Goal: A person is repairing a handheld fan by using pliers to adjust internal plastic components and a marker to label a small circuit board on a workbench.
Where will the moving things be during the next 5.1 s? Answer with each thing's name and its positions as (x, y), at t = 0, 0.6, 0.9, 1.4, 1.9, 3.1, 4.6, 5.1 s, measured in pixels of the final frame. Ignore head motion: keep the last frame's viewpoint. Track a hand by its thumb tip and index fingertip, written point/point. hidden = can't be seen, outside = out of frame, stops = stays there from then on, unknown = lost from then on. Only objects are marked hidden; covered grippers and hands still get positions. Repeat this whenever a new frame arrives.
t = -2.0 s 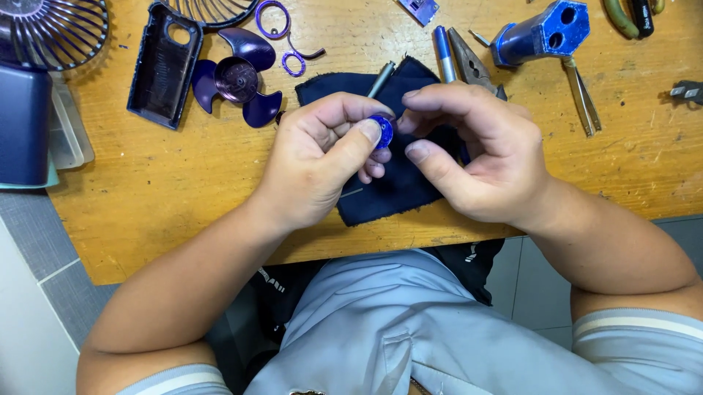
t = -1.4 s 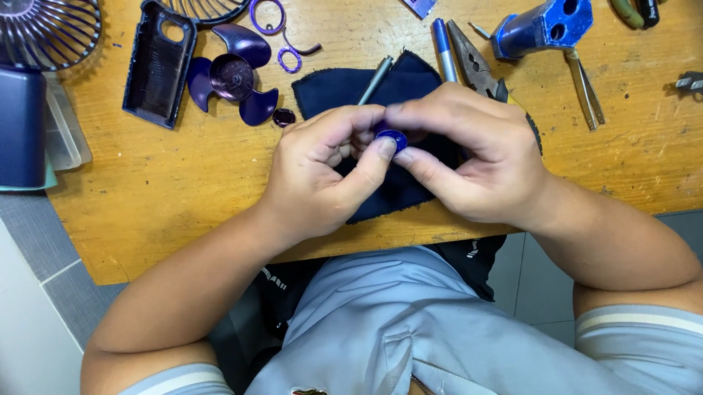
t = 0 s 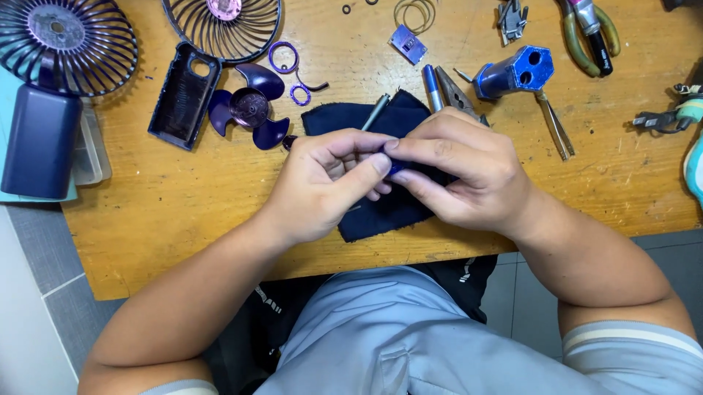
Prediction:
small purple cylindrical motor: (393, 168) (391, 165) (389, 166) (402, 159) (395, 151) (397, 156) (398, 162) (384, 151)
left hand: (385, 164)/(398, 146) (395, 172)/(399, 156) (395, 174)/(394, 164) (385, 166)/(405, 143) (393, 176)/(388, 133) (398, 179)/(405, 130) (392, 171)/(397, 157) (375, 148)/(390, 129)
right hand: (393, 174)/(391, 147) (394, 176)/(388, 151) (391, 181)/(390, 151) (404, 174)/(405, 136) (404, 170)/(404, 132) (408, 161)/(415, 145) (401, 167)/(401, 150) (421, 153)/(419, 117)

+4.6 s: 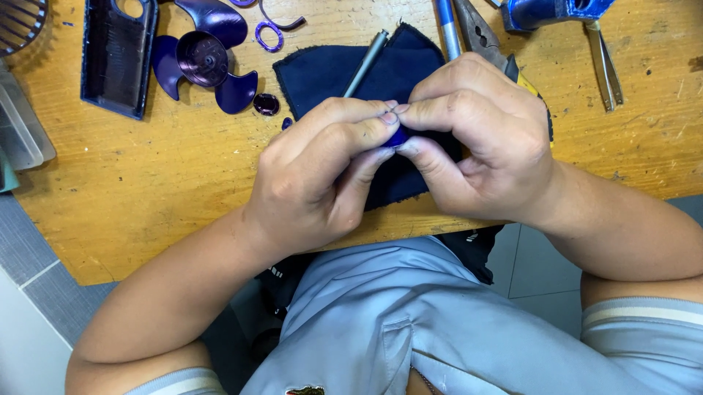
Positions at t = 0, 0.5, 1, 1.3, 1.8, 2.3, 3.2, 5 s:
small purple cylindrical motor: (395, 135) (378, 118) (390, 109) (394, 107) (424, 76) (419, 67) (394, 98) (401, 92)
fan grille with smooth blue handle: (13, 27) (13, 27) (13, 27) (13, 27) (13, 27) (13, 27) outside (31, 63)
fan grille with hollow handle shell: (121, 27) (121, 27) (121, 27) (121, 27) (121, 27) outside outside hidden
left hand: (386, 149)/(394, 129) (364, 116)/(386, 85) (378, 134)/(390, 75) (388, 134)/(376, 71) outside outside (9, 72)/outside unknown
right hand: (399, 141)/(399, 116) (426, 121)/(425, 68) (404, 121)/(400, 79) (398, 118)/(395, 73) (413, 101)/(437, 50) (416, 98)/(425, 37) (394, 119)/(394, 80) (410, 105)/(400, 69)

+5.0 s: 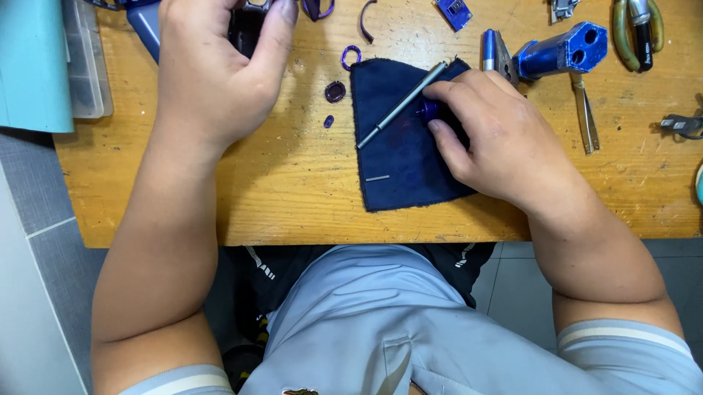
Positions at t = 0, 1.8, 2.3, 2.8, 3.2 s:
small purple ring: (351, 57) (361, 52) (364, 50) (384, 21) outside
right hand: (435, 122)/(432, 92) (479, 117)/(461, 95) (481, 120)/(463, 98) (481, 119)/(463, 98) (477, 123)/(459, 102)

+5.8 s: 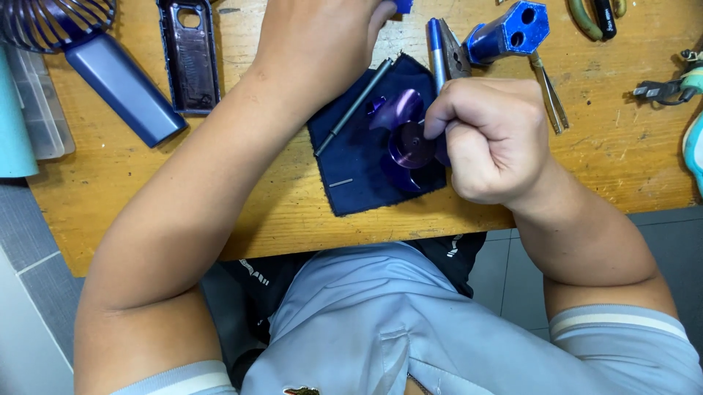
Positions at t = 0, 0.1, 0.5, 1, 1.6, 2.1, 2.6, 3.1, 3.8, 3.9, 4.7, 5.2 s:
purple three-blade fan propeller: (412, 144) (417, 130) (350, 116) stops
small circuit board: hidden hidden (289, 31) (279, 69) (301, 82) (331, 93) (325, 57) (326, 57) (332, 61) (334, 60) (347, 89) (354, 98)
blue and silver marker: (437, 60) (437, 60) (437, 60) (437, 60) (430, 57) (481, 75) (452, 20) (483, 12) (520, 83) (518, 85) (501, 110) (524, 113)
dark blue marker cap: hidden hidden hidden hidden hidden hidden hidden (440, 88) (405, 65) stops
right hand: (462, 121)/(436, 138) (471, 112)/(441, 126) (395, 131)/(378, 122) (427, 83)/(437, 67) (431, 128)/(432, 85) (481, 129)/(471, 84) (440, 32)/(420, 24) (466, 19)/(461, 10) (489, 85)/(492, 63) (480, 88)/(480, 61) (456, 108)/(454, 81) (476, 114)/(464, 89)

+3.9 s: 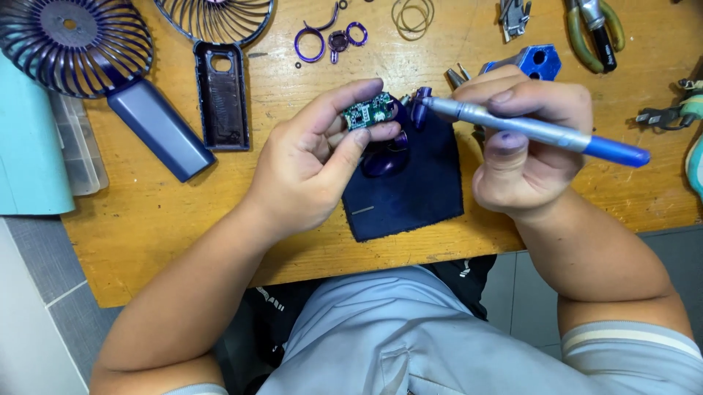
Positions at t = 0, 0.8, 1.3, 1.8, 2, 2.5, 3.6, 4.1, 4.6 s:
small circuit board: (369, 112) (382, 135) (388, 143) (392, 134) (396, 133) (391, 129) stops
blue and silver marker: (536, 131) (522, 152) (543, 155) (500, 140) (502, 139) (499, 147) (535, 158) (512, 162) (511, 164)
left hand: (366, 136)/(375, 88) (373, 154)/(386, 114) (381, 158)/(389, 127) (377, 156)/(395, 111) (381, 157)/(396, 106) (379, 151)/(392, 105) (375, 148)/(378, 107) (369, 145)/(374, 109) (372, 147)/(379, 112)
right hand: (504, 136)/(501, 110) (482, 153)/(479, 128) (501, 158)/(488, 135) (470, 144)/(467, 121) (474, 147)/(468, 116) (472, 148)/(460, 111) (498, 151)/(485, 132) (462, 154)/(462, 139) (459, 152)/(460, 140)

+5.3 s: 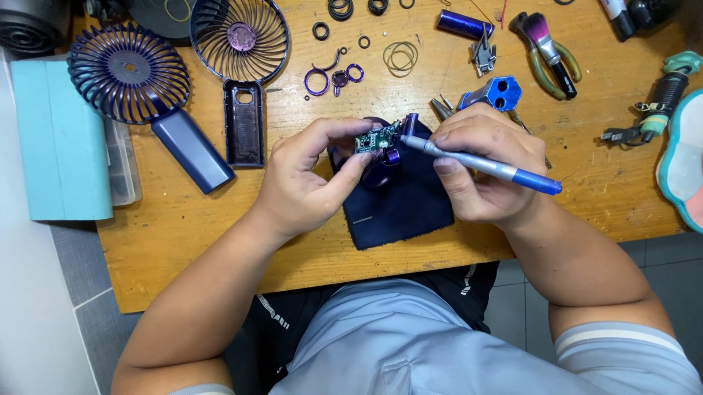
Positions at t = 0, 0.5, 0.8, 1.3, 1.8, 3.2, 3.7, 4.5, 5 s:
right hand: (435, 151)/(435, 144) (436, 151)/(437, 144) (436, 154)/(437, 149) (436, 156)/(437, 148) (437, 159)/(438, 148) (441, 161)/(440, 147) (436, 168)/(433, 149) (430, 167)/(429, 150) (437, 160)/(434, 147)

